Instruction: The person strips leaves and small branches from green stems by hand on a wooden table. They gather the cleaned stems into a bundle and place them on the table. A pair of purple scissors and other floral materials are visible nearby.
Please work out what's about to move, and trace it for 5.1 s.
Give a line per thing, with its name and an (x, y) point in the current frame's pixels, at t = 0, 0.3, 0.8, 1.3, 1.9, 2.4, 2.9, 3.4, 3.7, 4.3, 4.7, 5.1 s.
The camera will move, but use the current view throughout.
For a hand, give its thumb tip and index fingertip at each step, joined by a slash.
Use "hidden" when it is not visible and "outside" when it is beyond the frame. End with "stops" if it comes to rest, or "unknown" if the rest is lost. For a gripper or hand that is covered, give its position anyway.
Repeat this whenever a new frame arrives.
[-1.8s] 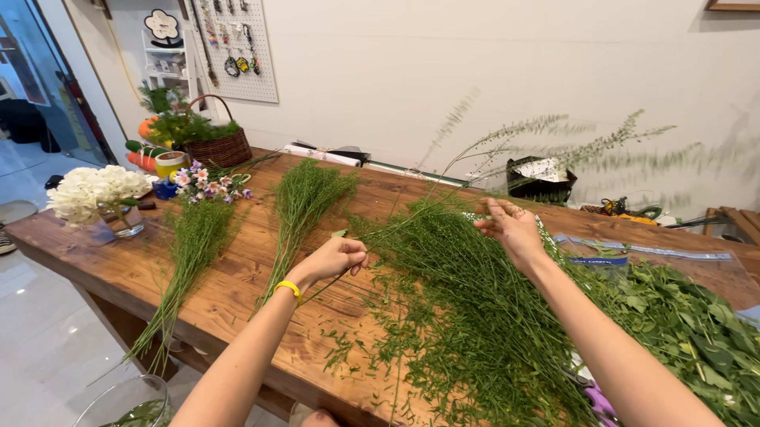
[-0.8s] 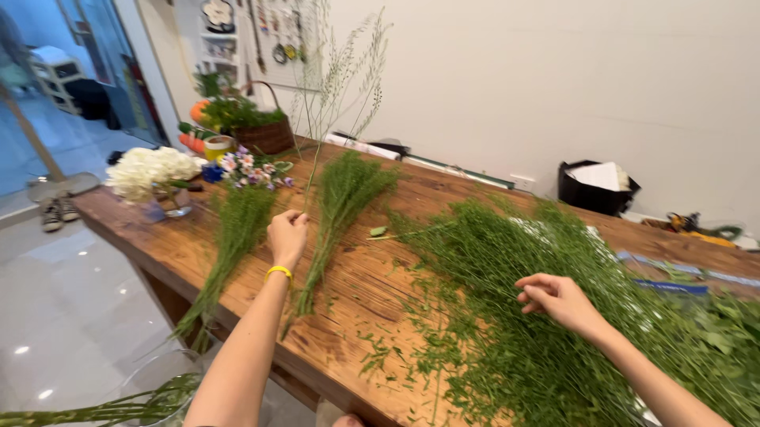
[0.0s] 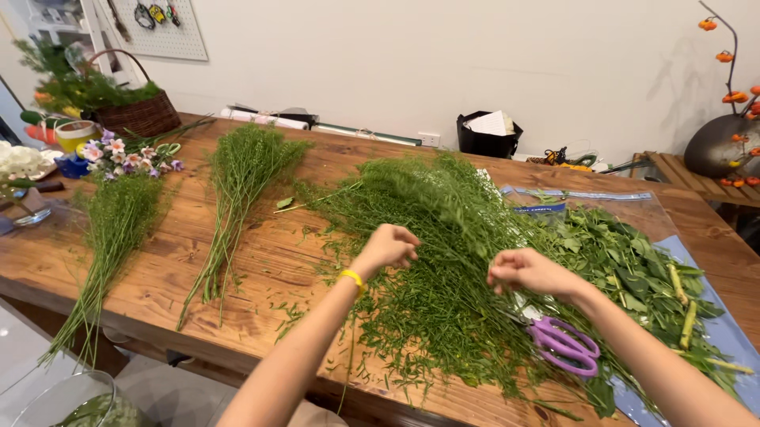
long branching green stem: (461, 231) (471, 195) (396, 193) (292, 140) (318, 117) (265, 167) (317, 197) (369, 227) (381, 253) (378, 247) (364, 258) (386, 287)
left hand: (411, 249)/(417, 245) (450, 213)/(458, 224) (406, 189)/(407, 196) (292, 118)/(309, 116) (343, 151)/(355, 156) (277, 166)/(287, 172) (362, 210)/(370, 219) (389, 234)/(363, 221) (357, 238)/(335, 238) (417, 252)/(418, 255) (375, 244)/(381, 248) (348, 283)/(342, 293)
right hand: (494, 273)/(490, 280) (485, 240)/(475, 243) (431, 287)/(425, 283) (504, 233)/(528, 239) (423, 243)/(413, 266) (445, 290)/(452, 304) (418, 245)/(408, 249) (417, 281)/(417, 270) (434, 303)/(437, 295) (407, 273)/(404, 271) (430, 321)/(428, 322) (449, 334)/(447, 315)

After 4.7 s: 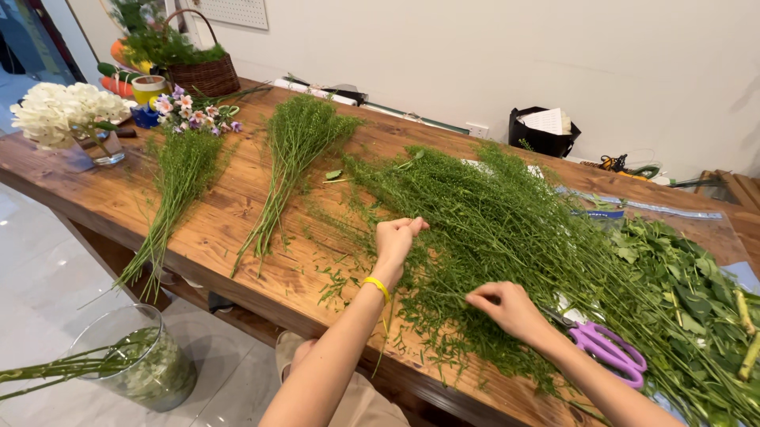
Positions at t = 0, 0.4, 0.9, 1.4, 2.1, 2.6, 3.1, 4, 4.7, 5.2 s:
long branching green stem: (410, 231) (426, 263) (435, 238) (425, 221) (433, 211) (438, 210) (425, 217) (403, 205) (397, 186) (413, 191)
left hand: (422, 220)/(428, 224) (391, 253)/(381, 263) (465, 260)/(448, 233) (428, 234)/(419, 203) (363, 149)/(339, 125) (487, 170)/(486, 184) (471, 160)/(472, 170) (435, 210)/(443, 209) (416, 142)/(437, 154) (468, 176)/(472, 173)
right hand: (467, 301)/(464, 302) (484, 317)/(483, 298) (453, 274)/(457, 253) (486, 279)/(474, 268) (502, 238)/(479, 235) (473, 240)/(470, 225) (467, 261)/(457, 260) (445, 246)/(436, 233) (436, 187)/(423, 190) (444, 186)/(437, 198)

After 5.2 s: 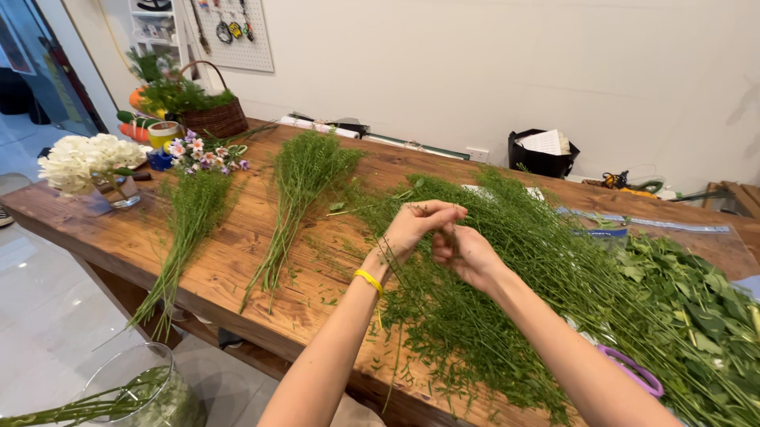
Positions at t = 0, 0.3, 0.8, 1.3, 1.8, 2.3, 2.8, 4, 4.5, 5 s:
long branching green stem: (410, 225) (403, 224) (436, 257) (441, 237) (431, 229) (462, 257) (455, 262) (480, 268) (466, 240) (458, 204)
left hand: (461, 210)/(466, 206) (434, 189)/(438, 209) (416, 217)/(420, 231) (443, 212)/(452, 225) (434, 210)/(444, 225) (493, 271)/(483, 280) (466, 265)/(468, 272) (491, 263)/(488, 258) (490, 248)/(490, 241) (459, 200)/(468, 205)
right hand: (440, 219)/(434, 231) (432, 228)/(425, 249) (488, 285)/(476, 300) (483, 257)/(497, 241) (460, 273)/(459, 269) (491, 295)/(489, 281) (501, 314)/(504, 311) (522, 324)/(515, 319) (486, 292)/(481, 287) (483, 222)/(462, 223)

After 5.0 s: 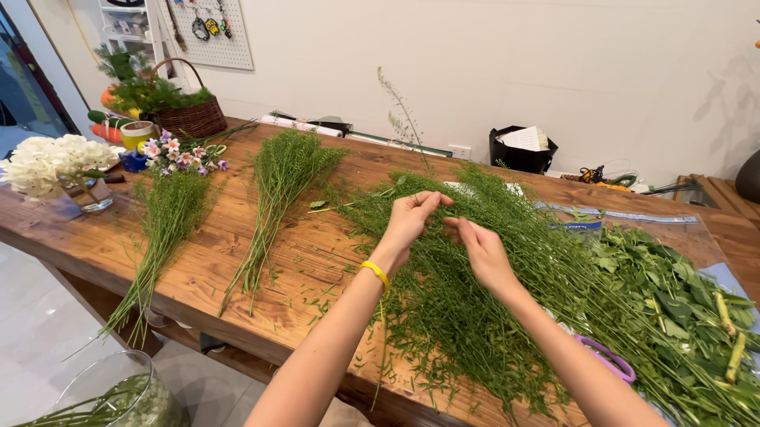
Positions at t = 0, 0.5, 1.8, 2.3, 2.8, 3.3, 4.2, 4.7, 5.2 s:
long branching green stem: (437, 199) (436, 199) (429, 240) (455, 261) (433, 237) (422, 220) (438, 272) (446, 271) (487, 230)
left hand: (438, 196)/(446, 201) (438, 193)/(449, 198) (431, 219)/(437, 230) (447, 251)/(446, 251) (444, 229)/(444, 233) (434, 206)/(438, 217) (457, 273)/(461, 283) (444, 265)/(447, 268) (456, 259)/(456, 258)
right hand: (461, 217)/(441, 218) (426, 222)/(415, 228) (457, 300)/(456, 301) (488, 283)/(475, 273) (448, 277)/(449, 261) (432, 248)/(420, 257) (464, 303)/(461, 299) (481, 333)/(490, 346) (507, 273)/(515, 246)

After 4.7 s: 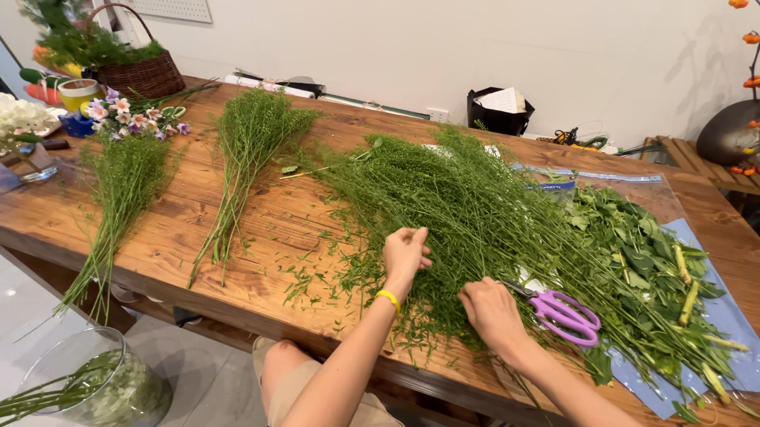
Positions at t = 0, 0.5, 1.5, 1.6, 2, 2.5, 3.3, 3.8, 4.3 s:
long branching green stem: (425, 237) (467, 194) (424, 193) (422, 193) (428, 228) (423, 233) (516, 144) (436, 237) (440, 206)
left hand: (423, 231)/(426, 234) (436, 224)/(436, 223) (413, 184)/(424, 184) (412, 184)/(423, 184) (449, 239)/(454, 242) (419, 231)/(427, 238) (418, 160)/(426, 156) (432, 218)/(418, 203) (447, 225)/(446, 215)
right hand: (460, 297)/(469, 309) (487, 237)/(494, 209) (491, 251)/(495, 233) (451, 268)/(452, 248) (442, 261)/(436, 266) (469, 305)/(469, 296) (498, 228)/(491, 214) (474, 299)/(466, 290) (441, 236)/(445, 212)

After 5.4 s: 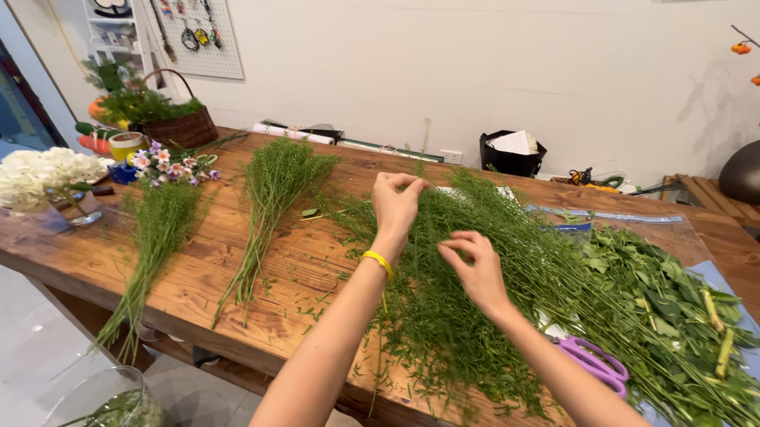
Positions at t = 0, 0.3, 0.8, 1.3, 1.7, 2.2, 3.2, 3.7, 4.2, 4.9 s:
long branching green stem: (423, 196) (441, 217) (443, 228) (449, 251) (479, 242) (460, 246) (449, 234) (453, 250) (452, 250) (436, 240)
left hand: (421, 183)/(424, 183) (434, 189)/(429, 194) (449, 222)/(452, 232) (419, 229)/(431, 235) (452, 270)/(447, 233) (447, 231)/(442, 229) (445, 231)/(447, 234) (414, 220)/(418, 220) (456, 242)/(451, 248) (437, 233)/(440, 250)
right hand: (440, 247)/(440, 246) (456, 267)/(480, 233) (438, 267)/(433, 268) (468, 293)/(460, 280) (481, 300)/(474, 298) (481, 277)/(477, 259) (440, 249)/(433, 262) (460, 295)/(449, 307) (459, 275)/(452, 290) (449, 316)/(446, 318)

